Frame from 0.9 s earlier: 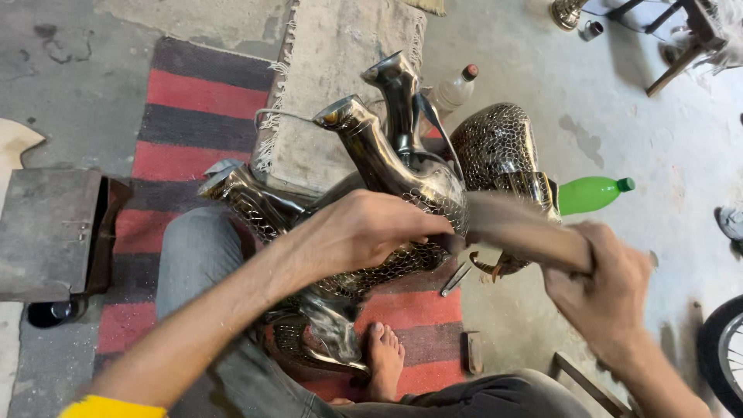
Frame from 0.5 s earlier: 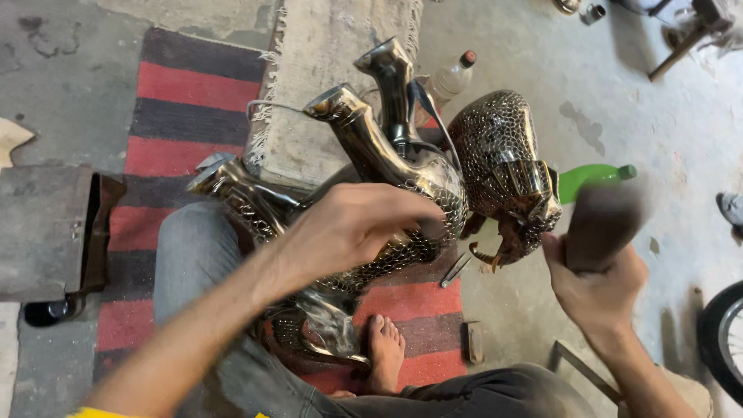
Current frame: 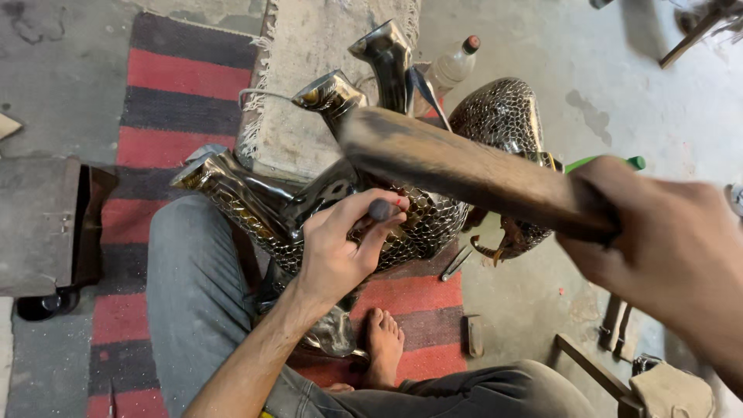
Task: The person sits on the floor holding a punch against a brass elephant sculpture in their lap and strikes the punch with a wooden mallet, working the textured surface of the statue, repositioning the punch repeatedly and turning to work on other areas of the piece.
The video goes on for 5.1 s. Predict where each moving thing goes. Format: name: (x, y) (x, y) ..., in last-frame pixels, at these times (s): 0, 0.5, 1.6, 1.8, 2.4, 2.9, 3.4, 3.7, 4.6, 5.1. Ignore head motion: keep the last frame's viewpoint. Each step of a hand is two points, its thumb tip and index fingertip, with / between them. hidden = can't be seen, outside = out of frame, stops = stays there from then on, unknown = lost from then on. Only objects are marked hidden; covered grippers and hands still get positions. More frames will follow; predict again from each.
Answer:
wooden mallet stick: (476, 174) (423, 198) (400, 190) (396, 199) (629, 228) (539, 299) (622, 240) (540, 187) (476, 196) (587, 238)
dark metal punch: (380, 211) hidden (380, 224) (399, 226) (460, 232) (459, 262) (425, 195) (407, 218) (448, 232) (470, 239)
left hand: (397, 219)/(390, 195) (392, 221)/(396, 201) (402, 226)/(390, 205) (404, 231)/(398, 207) (423, 230)/(457, 219) (422, 236)/(470, 257) (426, 218)/(442, 179) (414, 223)/(417, 200) (432, 229)/(444, 205) (430, 234)/(483, 228)
right hand: (572, 231)/(582, 194) (554, 205)/(551, 180) (540, 229)/(548, 190) (541, 231)/(552, 200) (539, 247)/(552, 243) (511, 250)/(521, 256) (535, 253)/(552, 251) (572, 256)/(593, 231) (563, 239)/(592, 220) (524, 250)/(536, 251)

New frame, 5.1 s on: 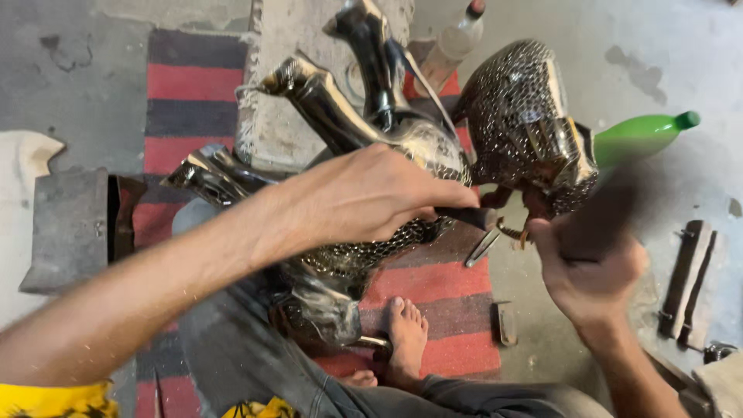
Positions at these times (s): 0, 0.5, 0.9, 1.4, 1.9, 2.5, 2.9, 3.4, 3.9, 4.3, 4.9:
wooden mallet stick: (615, 207) (571, 336) (569, 339) (614, 252) (610, 143) (525, 161) (505, 100) (435, 216) (441, 188) (414, 193) (604, 227)
dark metal punch: (464, 215) (459, 253) (455, 263) (459, 192) (422, 192) (418, 196) (384, 210) (371, 218) (359, 226) (362, 227) (462, 224)
left hand: (421, 212)/(477, 201) (431, 226)/(475, 254) (430, 241)/(443, 252) (416, 201)/(467, 177) (405, 213)/(425, 181) (401, 215)/(410, 191) (390, 210)/(394, 191) (375, 220)/(391, 201) (389, 211)/(382, 193) (391, 211)/(391, 190) (408, 218)/(463, 204)
right hand: (541, 226)/(554, 225) (510, 237)/(521, 249) (504, 246)/(533, 260) (533, 237)/(548, 247) (594, 227)/(624, 225) (576, 208)/(587, 177) (555, 194)/(607, 164) (569, 225)/(577, 193) (556, 214)/(578, 187) (542, 218)/(551, 169) (550, 228)/(572, 224)

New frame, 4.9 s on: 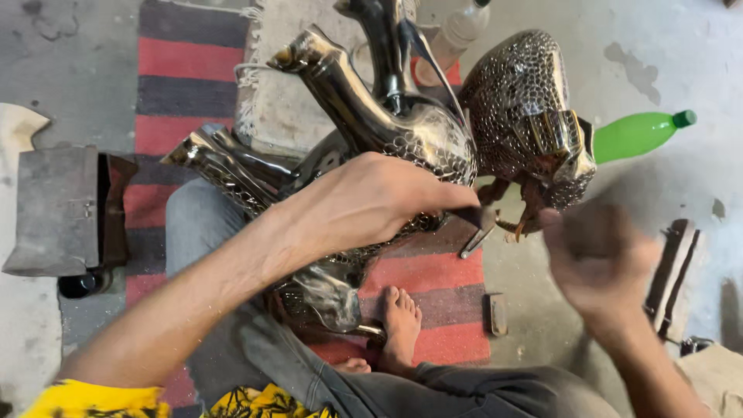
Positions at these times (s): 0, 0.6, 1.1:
wooden mallet stick: (604, 221) (512, 261) (455, 265)
dark metal punch: (470, 214) (460, 249) (299, 270)
left hand: (416, 206)/(473, 194) (421, 224)/(469, 232) (323, 267)/(323, 245)
right hand: (551, 220)/(573, 217) (513, 245)/(523, 247) (439, 267)/(457, 255)

